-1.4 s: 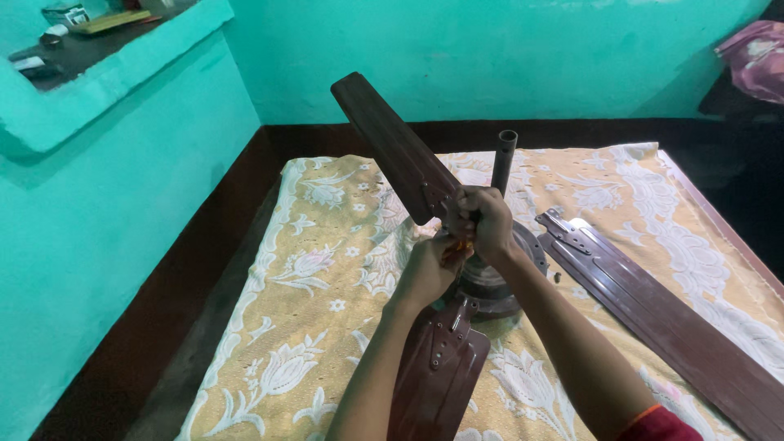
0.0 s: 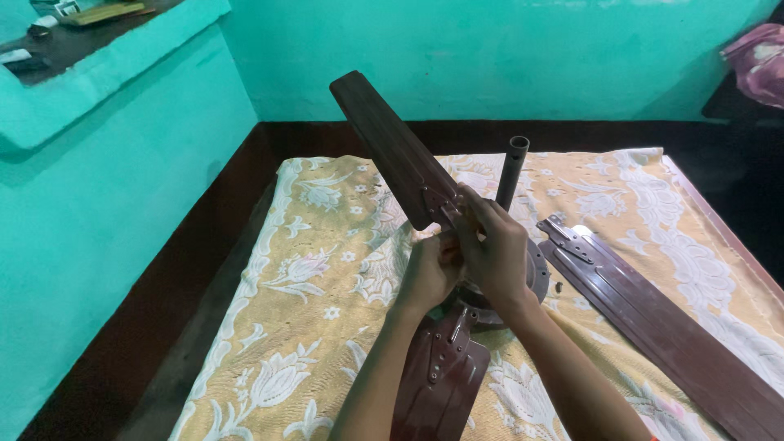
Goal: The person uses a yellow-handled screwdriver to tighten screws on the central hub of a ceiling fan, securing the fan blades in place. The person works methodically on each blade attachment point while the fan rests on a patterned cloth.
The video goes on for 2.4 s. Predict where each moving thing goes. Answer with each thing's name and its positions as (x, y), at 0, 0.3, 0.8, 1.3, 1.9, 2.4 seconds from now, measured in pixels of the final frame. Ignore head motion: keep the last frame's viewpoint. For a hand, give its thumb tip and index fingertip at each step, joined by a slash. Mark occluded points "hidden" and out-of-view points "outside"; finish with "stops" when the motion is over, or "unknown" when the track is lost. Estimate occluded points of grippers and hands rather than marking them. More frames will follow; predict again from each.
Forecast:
left hand: (468, 253)/(475, 239) (467, 248)/(460, 233) (474, 251)/(475, 233) (466, 251)/(460, 233) (468, 251)/(465, 235) (466, 251)/(468, 232)
right hand: (456, 215)/(462, 184) (448, 220)/(440, 182) (455, 221)/(473, 177) (460, 223)/(448, 196) (454, 230)/(455, 198) (455, 224)/(460, 195)

